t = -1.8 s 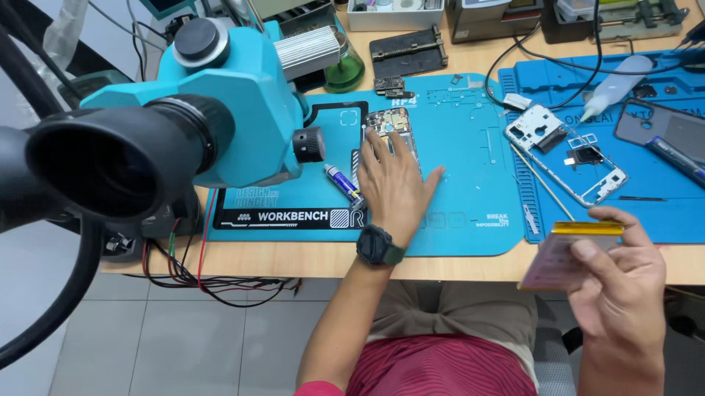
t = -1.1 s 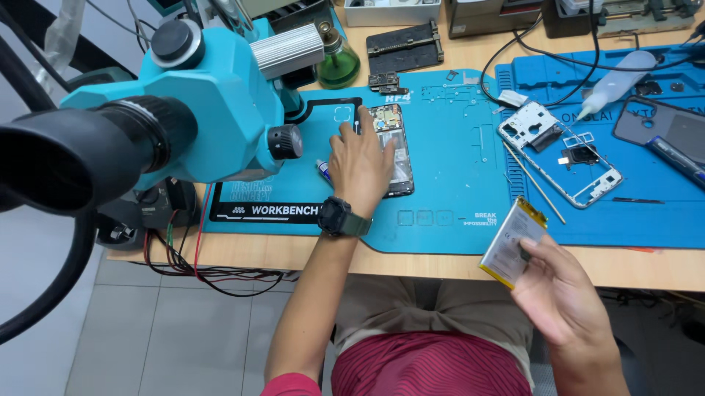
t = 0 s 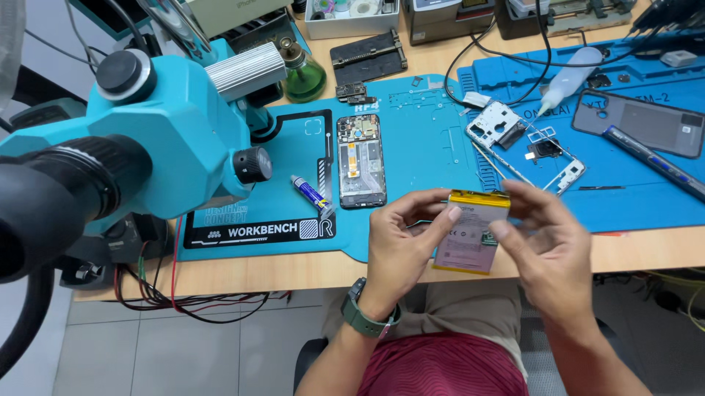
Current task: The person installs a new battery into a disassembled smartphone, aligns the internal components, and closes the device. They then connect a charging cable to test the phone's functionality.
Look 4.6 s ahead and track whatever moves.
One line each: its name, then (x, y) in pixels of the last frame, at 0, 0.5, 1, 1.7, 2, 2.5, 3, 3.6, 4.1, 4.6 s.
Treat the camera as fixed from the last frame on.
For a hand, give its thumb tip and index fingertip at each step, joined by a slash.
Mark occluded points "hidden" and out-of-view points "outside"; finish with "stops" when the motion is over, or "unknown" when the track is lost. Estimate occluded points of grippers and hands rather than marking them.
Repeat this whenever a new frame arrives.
phone battery with yellow edges: (471, 232) (461, 254) (430, 257) (407, 269) (409, 273) (403, 269) (408, 269) (405, 268) (409, 263) (434, 264)
left hand: (456, 217)/(453, 200) (455, 234)/(459, 217) (421, 244)/(420, 230) (399, 256)/(398, 241) (400, 260)/(398, 247) (393, 258)/(391, 242) (392, 257)/(397, 242) (400, 260)/(398, 244) (390, 252)/(395, 246) (404, 256)/(413, 253)
right hand: (496, 229)/(507, 191) (465, 219)/(466, 214) (439, 163)/(440, 162) (432, 151)/(426, 149) (431, 146)/(430, 143) (425, 142)/(416, 132) (418, 247)/(421, 253) (408, 254)/(414, 258) (433, 249)/(431, 247) (452, 261)/(449, 257)

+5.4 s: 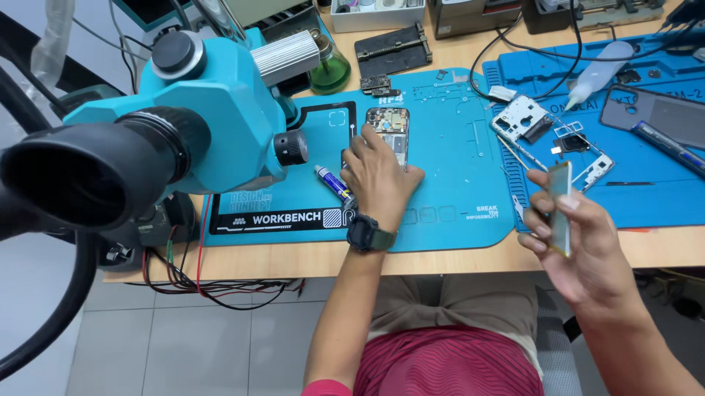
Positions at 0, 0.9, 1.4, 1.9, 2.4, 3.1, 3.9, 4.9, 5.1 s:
phone battery with yellow edges: (561, 209) (497, 89) (532, 76) (443, 134) (457, 124) (451, 141) (451, 142) (445, 131) (433, 116)
opened black smartphone: (390, 145) (449, 105) (439, 113) (435, 115) (444, 112) (442, 125) (443, 125) (432, 115) (419, 107)
left hand: (411, 177)/(370, 137) (451, 115)/(424, 84) (438, 119)/(425, 87) (395, 105)/(445, 91) (399, 103)/(450, 89) (446, 140)/(435, 104) (452, 137)/(438, 82) (446, 126)/(425, 81) (422, 109)/(382, 74)
right hand: (565, 206)/(533, 181) (478, 103)/(475, 77) (501, 100)/(534, 56) (423, 163)/(448, 103) (429, 146)/(464, 112) (448, 138)/(451, 100) (462, 131)/(456, 106) (440, 146)/(446, 94) (438, 155)/(438, 112)

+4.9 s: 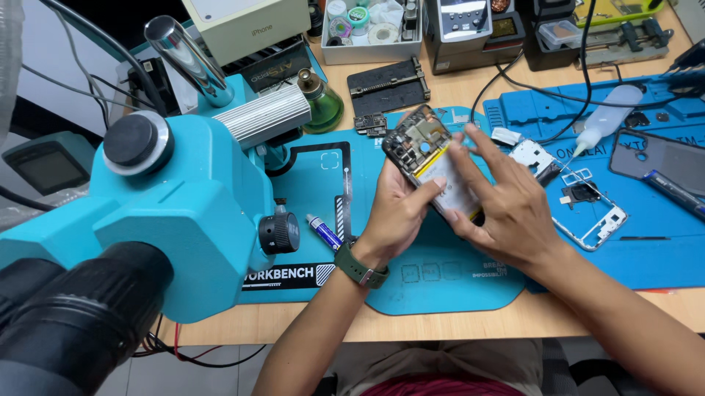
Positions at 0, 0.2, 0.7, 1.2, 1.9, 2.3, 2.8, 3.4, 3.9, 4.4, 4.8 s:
phone battery with yellow edges: (452, 189) (438, 171) hidden hidden hidden hidden hidden hidden hidden hidden hidden
opened black smartphone: (436, 168) (423, 160) (430, 189) (445, 190) stops
left hand: (453, 183)/(428, 129) (426, 166)/(380, 119) (423, 171)/(408, 159) (439, 182)/(419, 169) (461, 185)/(435, 175) stops
right hand: (447, 209)/(454, 150) (443, 214)/(443, 166) (464, 202)/(452, 198) (468, 208)/(462, 212) (475, 212)/(472, 219) stops

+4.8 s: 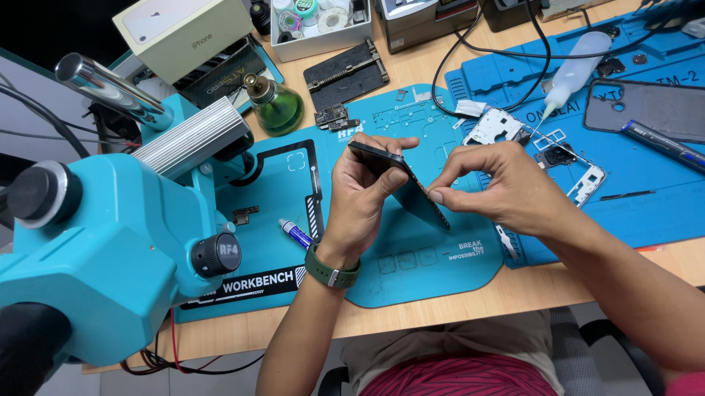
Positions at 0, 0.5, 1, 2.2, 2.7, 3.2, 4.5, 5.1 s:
opened black smartphone: (402, 185) (402, 185) (402, 185) (401, 183) (402, 183) (396, 185) (431, 220) (425, 219)
left hand: (411, 175)/(386, 168) (411, 174)/(388, 167) (411, 173)/(388, 168) (411, 172)/(390, 167) (411, 171)/(389, 167) (396, 174)/(375, 168) (425, 261)/(388, 234) (407, 249)/(382, 240)
right hand: (435, 198)/(432, 204) (434, 198)/(431, 204) (433, 197)/(431, 204) (435, 196)/(432, 200) (436, 197)/(431, 200) (429, 206)/(421, 203) (447, 215)/(455, 204) (446, 209)/(449, 202)

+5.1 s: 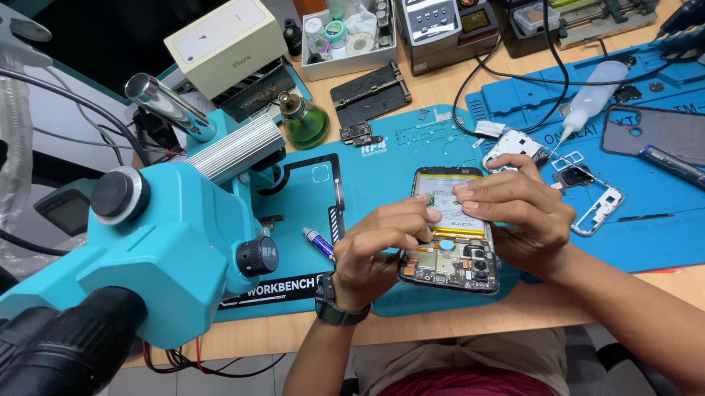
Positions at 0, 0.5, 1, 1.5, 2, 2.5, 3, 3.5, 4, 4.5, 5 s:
phone battery with yellow edges: (452, 206) (454, 202) (437, 203) hidden hidden hidden hidden hidden hidden hidden hidden
opened black smartphone: (449, 230) (448, 226) (435, 234) (421, 218) (429, 225) (428, 224) (428, 226) (444, 225) (421, 234) (423, 233) (440, 231)
left hand: (432, 257)/(410, 247) (437, 284)/(437, 254) (444, 269)/(440, 249) (424, 226)/(385, 177) (432, 232)/(395, 188) (434, 231)/(397, 190) (438, 234)/(400, 196) (450, 237)/(410, 196) (362, 203)/(361, 200) (390, 229)/(375, 203) (451, 250)/(401, 206)
right hand: (468, 222)/(471, 215) (470, 224)/(471, 218) (459, 227)/(455, 225) (453, 227)/(443, 227) (454, 234)/(452, 240) (452, 235)/(454, 240) (455, 236)/(455, 242) (476, 236)/(473, 240) (475, 240)/(465, 243) (477, 242)/(473, 247) (475, 243)/(478, 253)

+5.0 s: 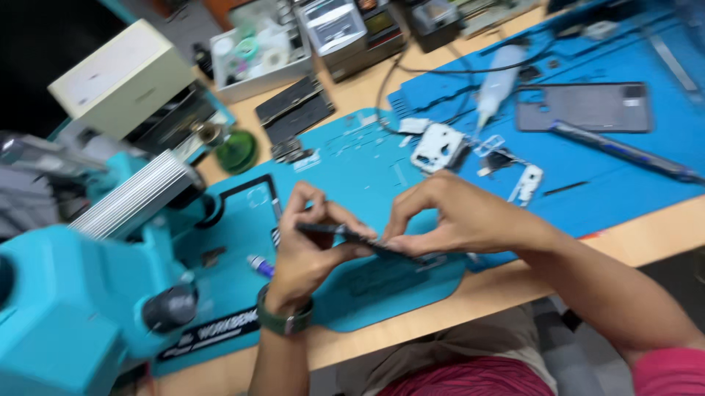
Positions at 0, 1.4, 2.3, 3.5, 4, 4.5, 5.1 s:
opened black smartphone: (361, 241) (354, 247) (365, 252) (354, 255) (365, 239) stops
left hand: (377, 256)/(321, 221) (324, 242)/(304, 224) (299, 216)/(297, 226) (359, 273)/(303, 238) (380, 252)/(325, 222) stops
right hand: (394, 247)/(399, 256) (399, 251)/(396, 258) (399, 251)/(394, 258) (386, 260)/(391, 265) (399, 254)/(401, 258) (404, 254)/(404, 254) (406, 254)/(408, 254)

